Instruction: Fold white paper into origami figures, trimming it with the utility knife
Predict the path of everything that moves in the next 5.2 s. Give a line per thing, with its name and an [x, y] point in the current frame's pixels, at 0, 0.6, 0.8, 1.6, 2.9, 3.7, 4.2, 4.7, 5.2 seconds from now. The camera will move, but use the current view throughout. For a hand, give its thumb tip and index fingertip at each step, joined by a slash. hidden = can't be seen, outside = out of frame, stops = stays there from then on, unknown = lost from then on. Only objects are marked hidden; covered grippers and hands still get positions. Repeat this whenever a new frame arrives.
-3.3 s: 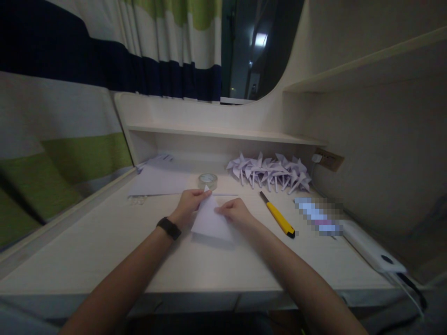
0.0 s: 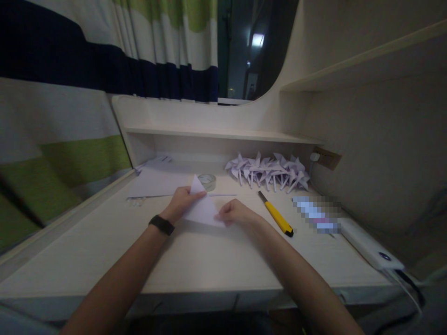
folded white paper: [203, 207] [197, 203] [190, 198] [216, 220] [211, 237] [208, 229] [221, 237] [223, 242] [228, 239]
left hand: [206, 194]/[202, 198] [199, 188]/[195, 192] [193, 184]/[189, 188] [200, 192]/[201, 195] [211, 223]/[208, 227] [207, 217]/[204, 222] [213, 224]/[211, 228] [216, 227]/[214, 233] [210, 224]/[209, 228]
right hand: [213, 220]/[221, 221] [219, 228]/[222, 227] [223, 220]/[226, 220] [230, 212]/[229, 212] [223, 225]/[224, 227] [227, 208]/[225, 208] [226, 224]/[226, 224] [223, 229]/[222, 230] [227, 225]/[228, 227]

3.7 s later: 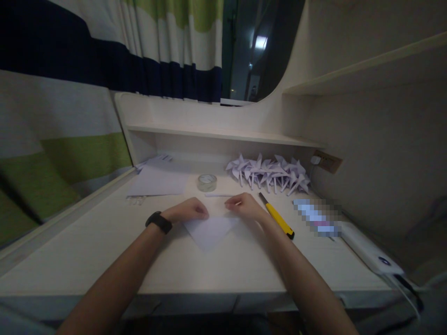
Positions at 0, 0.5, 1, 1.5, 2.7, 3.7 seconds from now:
folded white paper: [209, 230] [222, 237] [223, 243] [229, 240] [216, 226] [226, 192]
left hand: [208, 218]/[205, 223] [213, 225]/[211, 228] [217, 227]/[214, 233] [211, 225]/[209, 228] [205, 213]/[201, 216] [208, 199]/[207, 202]
right hand: [228, 209]/[226, 209] [227, 225]/[227, 225] [224, 230]/[222, 231] [228, 226]/[229, 228] [233, 217]/[232, 219] [235, 192]/[237, 195]

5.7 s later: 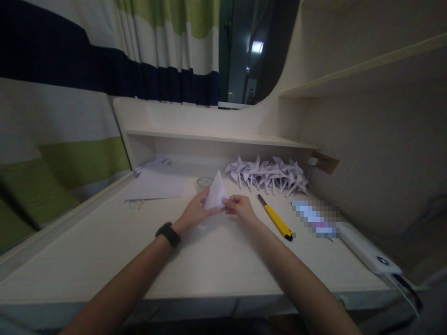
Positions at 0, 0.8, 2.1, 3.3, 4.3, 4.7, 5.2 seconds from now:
folded white paper: [217, 193] [212, 195] [211, 203] [215, 225] [226, 225] stops
right hand: [222, 199]/[226, 204] [226, 202]/[226, 198] [232, 211]/[225, 202] [239, 235]/[233, 230] [232, 239]/[230, 227] [232, 240]/[230, 227] [266, 211]/[272, 207]

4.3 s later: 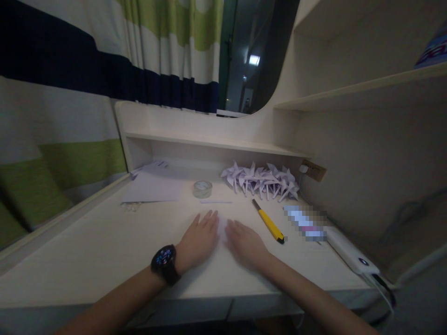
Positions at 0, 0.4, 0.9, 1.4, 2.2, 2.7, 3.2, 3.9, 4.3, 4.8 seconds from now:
folded white paper: [221, 228] [225, 232] [222, 231] [222, 230] [225, 238] [226, 241] [230, 243] [234, 247] [236, 249] [236, 250]
yellow utility knife: [269, 222] [269, 222] [267, 218] [266, 215] [253, 236] [252, 240] [251, 243] [254, 247] [259, 252] [258, 252]
left hand: [215, 233]/[219, 219] [224, 228]/[222, 216] [224, 227]/[226, 216] [223, 220]/[225, 210] [225, 220]/[225, 219] [224, 223]/[225, 224] [230, 235]/[231, 229] unknown
right hand: [228, 242]/[226, 230] [228, 243]/[225, 230] [260, 215]/[265, 212] [266, 218]/[261, 211] [250, 229]/[247, 234] [246, 233]/[244, 237] [247, 235]/[244, 238] [251, 249]/[246, 242] [257, 254]/[250, 248] [256, 256]/[249, 249]

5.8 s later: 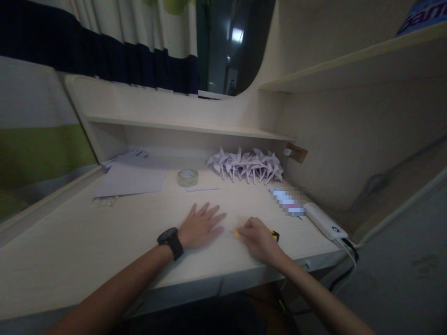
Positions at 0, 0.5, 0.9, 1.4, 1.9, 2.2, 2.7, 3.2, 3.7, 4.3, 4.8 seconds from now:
folded white paper: [224, 232] [224, 232] [225, 231] [211, 230] [212, 232] [204, 217] [194, 203] [217, 216] [212, 215] [206, 209] [207, 209]
yellow utility knife: [246, 234] [241, 230] [247, 236] [253, 232] [255, 231] [255, 230] [252, 226] [245, 221] [238, 198] [231, 204] [229, 208]
right hand: [241, 236]/[238, 237] [237, 234]/[232, 233] [243, 240]/[237, 237] [249, 237]/[245, 236] [252, 236]/[246, 232] [252, 234]/[247, 230] [248, 232]/[243, 227] [243, 225]/[238, 222] [235, 200]/[231, 197] [228, 207]/[224, 203] [226, 211]/[220, 207]

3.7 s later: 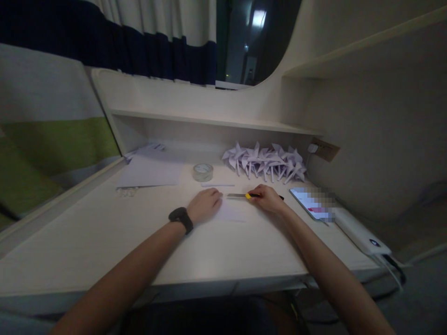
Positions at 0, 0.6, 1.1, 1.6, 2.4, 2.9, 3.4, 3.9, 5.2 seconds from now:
folded white paper: [226, 212] [221, 205] [222, 205] [227, 207] [228, 208] [228, 209] [224, 208] [219, 207] [220, 205]
yellow utility knife: [255, 196] [247, 202] [245, 206] [246, 208] [247, 211] [248, 212] [249, 216] [255, 214] [258, 208]
left hand: [222, 200]/[224, 197] [217, 192]/[220, 190] [218, 193]/[220, 191] [227, 208]/[230, 199] unknown
right hand: [252, 198]/[247, 194] [244, 205]/[240, 201] [242, 209]/[236, 205] [243, 211]/[237, 207] [245, 215]/[238, 210] [240, 215]/[236, 210] [242, 220]/[238, 215] [248, 220]/[244, 215] [251, 208]/[249, 206]

